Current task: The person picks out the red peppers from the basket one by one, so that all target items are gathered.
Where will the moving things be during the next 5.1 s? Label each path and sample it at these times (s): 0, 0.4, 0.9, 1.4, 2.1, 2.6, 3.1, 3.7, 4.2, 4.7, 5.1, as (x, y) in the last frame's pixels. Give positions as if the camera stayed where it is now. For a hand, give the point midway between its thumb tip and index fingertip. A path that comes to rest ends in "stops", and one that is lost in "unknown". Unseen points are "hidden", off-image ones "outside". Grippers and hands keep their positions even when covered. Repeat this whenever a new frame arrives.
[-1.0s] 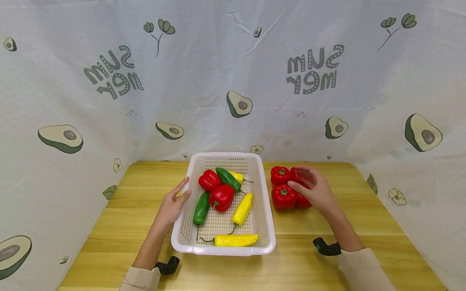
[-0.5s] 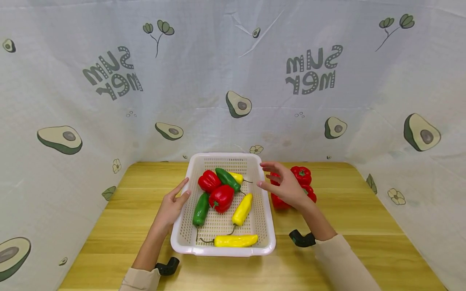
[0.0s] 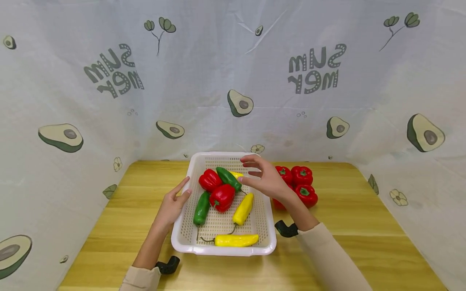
red bell pepper: (223, 197) (223, 197) (223, 197) (221, 199) (222, 202) (221, 200) (221, 193) (236, 185) (254, 186) (277, 195) (290, 202)
right hand: (249, 170) (237, 169) (224, 178) (224, 195) (224, 201) (223, 198) (225, 193) (242, 183) (261, 183) (286, 191) (298, 199)

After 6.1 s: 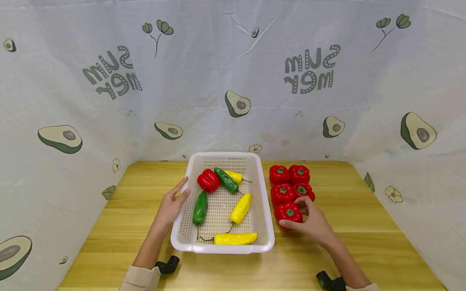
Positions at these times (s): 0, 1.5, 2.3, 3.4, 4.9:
red bell pepper: (208, 180) (208, 180) (208, 180) (208, 181) (211, 198)
right hand: (297, 213) (290, 177) (237, 163) (213, 177) (217, 191)

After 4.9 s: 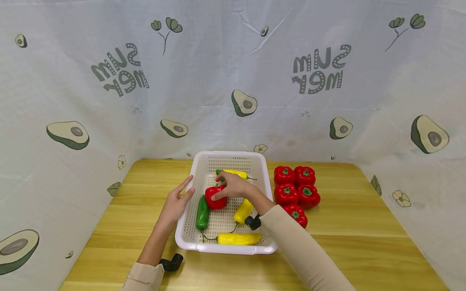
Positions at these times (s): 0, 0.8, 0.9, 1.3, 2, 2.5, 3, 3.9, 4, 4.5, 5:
red bell pepper: (216, 197) (217, 191) (218, 189) (223, 188) (237, 184) (253, 183) (274, 186) (312, 197) (315, 199) (323, 210) (318, 216)
right hand: (222, 191) (221, 189) (222, 187) (227, 185) (240, 183) (256, 182) (279, 185) (320, 196) (322, 198) (332, 207) (327, 214)

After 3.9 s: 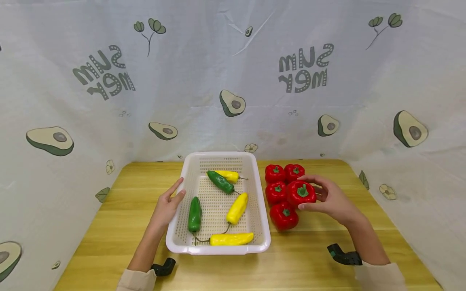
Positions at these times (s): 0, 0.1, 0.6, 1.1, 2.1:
red bell pepper: (301, 194) (304, 196) (313, 206) (308, 213) (305, 213)
right hand: (309, 193) (311, 194) (321, 203) (316, 210) (318, 211)

